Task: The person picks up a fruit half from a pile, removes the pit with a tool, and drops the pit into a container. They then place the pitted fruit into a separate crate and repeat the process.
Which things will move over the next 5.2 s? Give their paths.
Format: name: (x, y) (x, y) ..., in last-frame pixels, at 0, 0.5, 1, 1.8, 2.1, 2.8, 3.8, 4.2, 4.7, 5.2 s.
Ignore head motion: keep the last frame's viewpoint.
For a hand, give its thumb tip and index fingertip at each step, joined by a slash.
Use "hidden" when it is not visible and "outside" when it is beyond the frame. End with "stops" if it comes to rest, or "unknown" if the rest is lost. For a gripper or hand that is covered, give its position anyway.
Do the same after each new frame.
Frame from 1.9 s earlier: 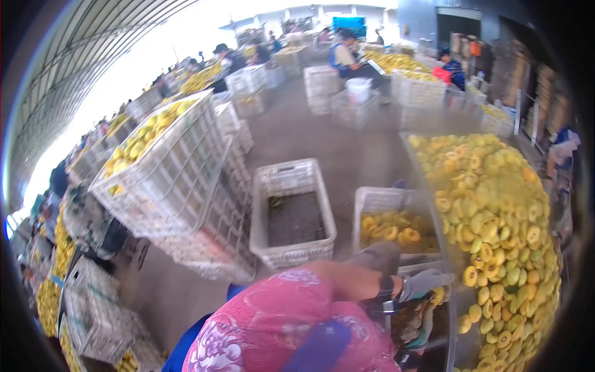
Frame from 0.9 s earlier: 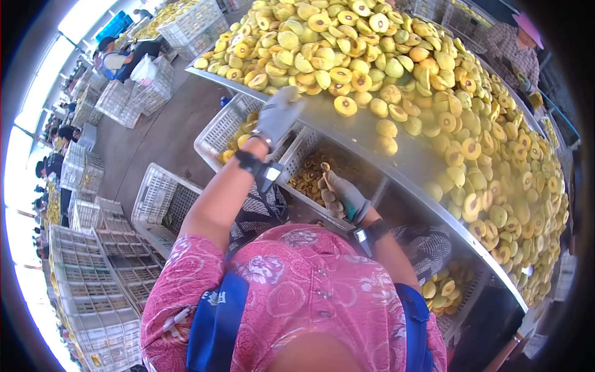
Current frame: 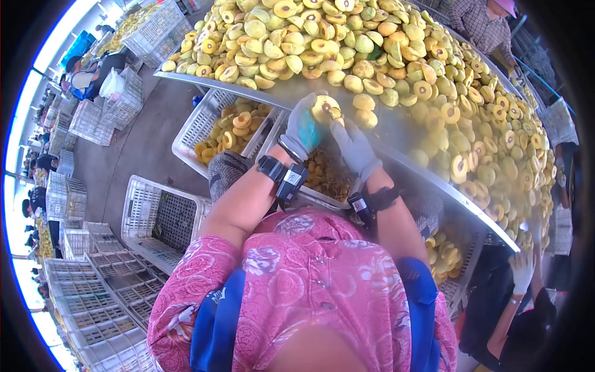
pitting tool with wooden handle: (337, 119) (329, 129) (316, 137) (303, 153) (297, 161) (319, 147) (336, 128) (330, 131) (315, 154) (322, 154)
yellow peach half: (324, 109) (324, 120) (314, 124) (312, 133) (304, 140) hidden hidden hidden hidden hidden
yellow peach half: (336, 77) (336, 77) (336, 77) (336, 77) (336, 77) (336, 77) (328, 117) (325, 124) (317, 136) hidden
left hand: (310, 95)/(327, 94) (311, 106)/(320, 104) (298, 101)/(315, 111) (307, 105)/(320, 122) (295, 111)/(312, 133) (314, 91)/(303, 77) (315, 102)/(331, 100) (315, 107)/(329, 110) (308, 103)/(323, 126) (265, 88)/(264, 85)
right hand: (335, 124)/(334, 124) (325, 132)/(329, 128) (312, 139)/(308, 142) (306, 144)/(296, 164) (303, 153)/(295, 170) (325, 146)/(314, 162) (330, 131)/(330, 121) (325, 137)/(322, 131) (321, 143)/(311, 164) (330, 151)/(319, 167)

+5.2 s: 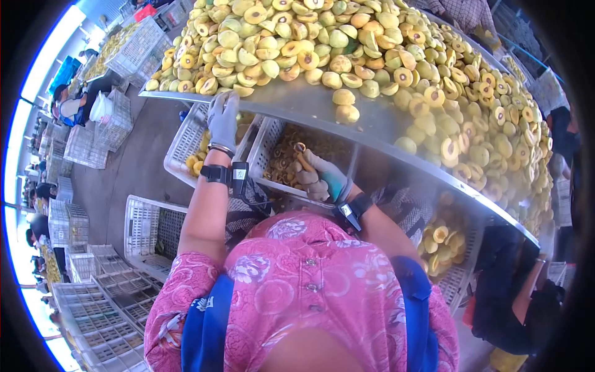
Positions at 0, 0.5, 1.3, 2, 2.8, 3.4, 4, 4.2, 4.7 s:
pitting tool with wooden handle: (302, 155) (306, 146) (312, 131) (299, 141) (289, 167) (299, 155) (306, 144) (305, 133) (294, 141)
yellow peach half: (343, 97) (345, 96) (305, 123) (297, 128) (289, 147) hidden hidden hidden hidden
yellow peach half: (347, 113) (347, 113) (347, 113) (347, 113) (347, 113) (347, 113) (301, 114) (286, 129) (288, 132)
left hand: (241, 97)/(240, 94) (356, 100)/(343, 91) (293, 112)/(304, 108) (277, 105)/(299, 117) (276, 120)/(290, 137) (343, 115)/(337, 93) (291, 109)/(299, 103) (284, 126)/(289, 117) (264, 119)/(285, 119)
right hand: (310, 151)/(300, 168) (319, 149)/(313, 163) (311, 134)/(306, 136) (296, 144)/(290, 151) (299, 158)/(289, 177) (302, 163)/(299, 170) (319, 135)/(303, 154) (299, 140)/(294, 148) (289, 148)/(294, 141)

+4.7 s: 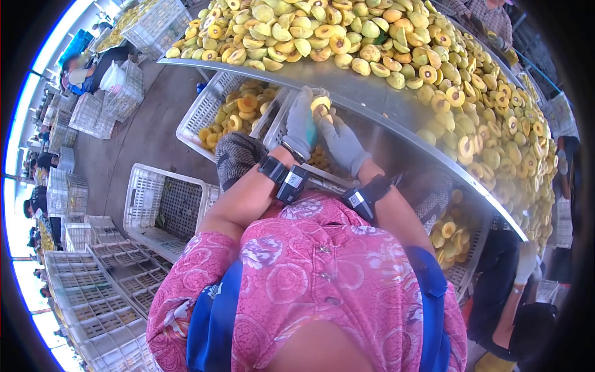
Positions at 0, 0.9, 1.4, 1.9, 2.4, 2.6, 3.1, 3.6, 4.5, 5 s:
pitting tool with wooden handle: (325, 115) (326, 125) (326, 131) (337, 135) (332, 113) (329, 103) (327, 109) (330, 115) (335, 125) (351, 106)
yellow peach half: (321, 106) (322, 118) hidden hidden hidden hidden hidden hidden hidden hidden
yellow peach half: hidden (345, 60) (345, 60) (340, 49) (305, 74) (311, 89) (324, 97) (327, 111) hidden hidden
left hand: (301, 88)/(320, 92) (315, 89)/(332, 112) (315, 60)/(308, 52) (348, 77)/(342, 63) (292, 63)/(308, 59) (296, 75)/(313, 74) (309, 81)/(326, 86) (319, 88)/(333, 102) (341, 73)/(344, 61) (323, 63)/(334, 66)
right hand: (322, 120)/(324, 117) (324, 127)/(316, 146) (330, 129)/(324, 145) (341, 121)/(331, 137) (331, 112)/(327, 122) (327, 107)/(324, 108) (324, 113)/(330, 104) (331, 120)/(325, 137) (339, 129)/(331, 139) (348, 108)/(342, 114)

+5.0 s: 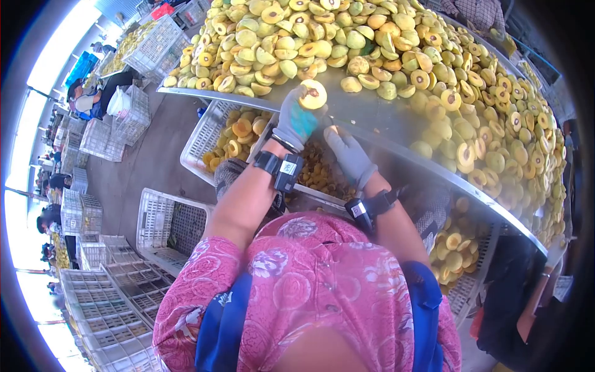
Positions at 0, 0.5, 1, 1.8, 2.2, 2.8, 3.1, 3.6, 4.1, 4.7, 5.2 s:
pitting tool with wooden handle: (332, 128) (325, 125) (325, 145) (312, 155) (305, 162) (321, 155) (322, 186) (313, 118) (322, 115) (318, 115) (315, 111)
yellow peach half: (311, 94) (322, 115) (322, 133) (314, 139) (307, 141) hidden hidden hidden hidden hidden hidden
left hand: (302, 86)/(314, 88) (306, 106)/(323, 102) (313, 107)/(329, 125) (307, 112)/(319, 130) (294, 117)/(312, 132) (204, 114)/(208, 116) (181, 136)/(167, 124) (252, 145)/(237, 123) (258, 114)/(254, 107) (220, 167)/(207, 156) (210, 166)/(211, 166)
right hand: (328, 132)/(325, 137) (321, 131)/(327, 128) (317, 149)/(324, 147) (310, 149)/(306, 169) (310, 154)/(303, 172) (320, 163)/(321, 176) (316, 189)/(325, 185) (307, 124)/(310, 114) (316, 127)/(323, 122) (310, 122)/(315, 118) (307, 117)/(313, 119)

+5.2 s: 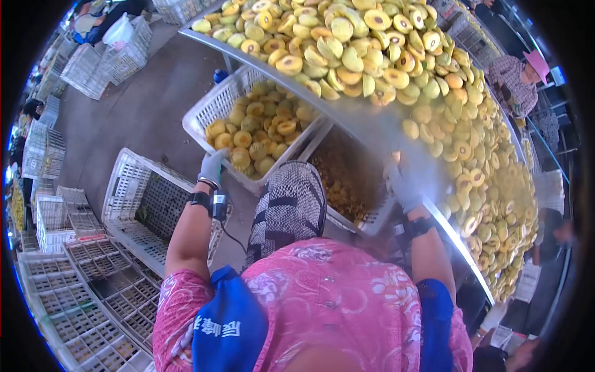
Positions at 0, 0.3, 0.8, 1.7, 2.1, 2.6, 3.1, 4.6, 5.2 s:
pitting tool with wooden handle: (396, 157) (396, 158) (377, 172) (402, 202) (414, 195) (408, 194) (396, 192) (391, 209) (395, 202)
yellow peach half: hidden hidden hidden (397, 127) (408, 166) (404, 184) (393, 181) hidden hidden
yellow peach half: hidden hidden hidden hidden (367, 118) (367, 118) (367, 118) (367, 118) (384, 119)
left hand: (226, 150)/(224, 149) (231, 164)/(230, 165) (268, 127)/(254, 115) (396, 121)/(394, 115) (398, 147)/(416, 157) (399, 172)/(408, 166) (392, 162)/(400, 162) (355, 117)/(342, 109) (386, 119)/(383, 106)
right hand: (387, 160)/(389, 161) (386, 162)/(388, 162) (371, 176)/(374, 173) (400, 208)/(399, 202) (411, 202)/(407, 194) (408, 205)/(395, 200) (398, 201)/(391, 189) (401, 204)/(387, 221) (402, 196)/(387, 202)

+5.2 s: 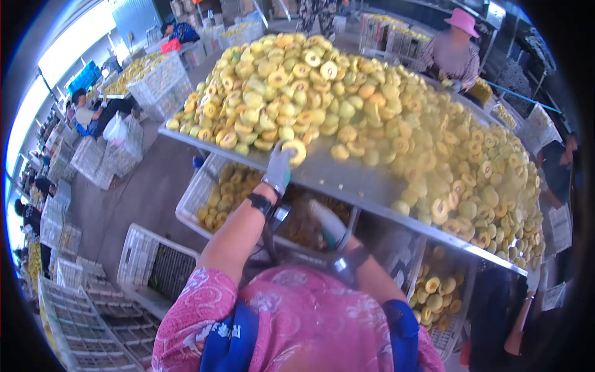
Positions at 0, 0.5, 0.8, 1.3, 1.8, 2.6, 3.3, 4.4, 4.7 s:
pitting tool with wooden handle: (311, 209) (310, 186) (307, 192) (303, 202) (298, 215) (326, 199) (342, 187) (330, 186) (330, 184)
yellow peach half: (294, 153) (301, 179) (291, 189) (273, 204) (243, 190) hidden hidden hidden hidden
yellow peach half: hidden hidden hidden hidden hidden (312, 139) (331, 145) (326, 177) (326, 174)
left hand: (294, 151)/(293, 143) (289, 166)/(301, 166) (283, 186)/(284, 180) (266, 178)/(282, 195) (238, 177)/(244, 173) (314, 142)/(304, 133) (335, 152)/(333, 148) (312, 161)/(324, 165) (310, 158)/(327, 164)
right hand: (313, 202)/(305, 213) (306, 194)/(307, 195) (297, 204)/(295, 195) (281, 212)/(272, 220) (308, 204)/(296, 221) (335, 191)/(321, 203) (346, 184)/(333, 196) (328, 191)/(326, 185) (328, 189)/(326, 181)

